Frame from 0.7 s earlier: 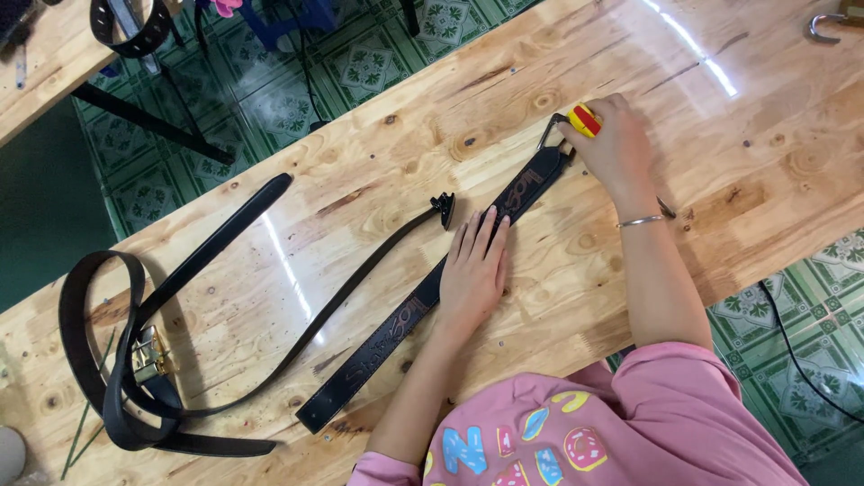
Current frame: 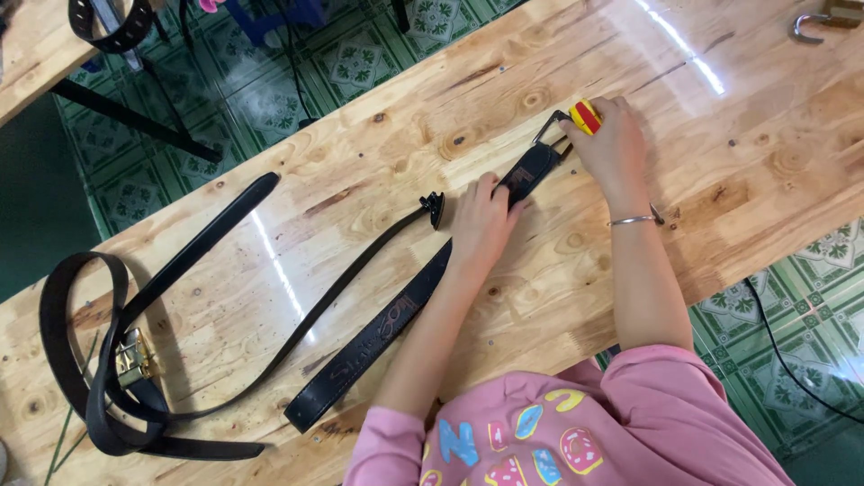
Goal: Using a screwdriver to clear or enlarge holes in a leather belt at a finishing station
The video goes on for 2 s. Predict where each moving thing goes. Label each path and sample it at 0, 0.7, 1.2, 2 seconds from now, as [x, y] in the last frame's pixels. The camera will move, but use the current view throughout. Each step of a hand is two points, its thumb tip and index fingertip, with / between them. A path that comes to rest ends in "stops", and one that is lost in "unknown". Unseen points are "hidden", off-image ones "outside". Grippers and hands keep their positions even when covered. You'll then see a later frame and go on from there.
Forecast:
yellow and red screwdriver: [585, 117] [588, 117] [591, 117] [614, 111]
left hand: [525, 206]/[505, 190] [549, 176]/[545, 153] [544, 180]/[548, 152] [528, 190]/[551, 157]
right hand: [564, 128]/[585, 112] [570, 130]/[586, 113] [570, 129]/[591, 110] [603, 109]/[614, 97]

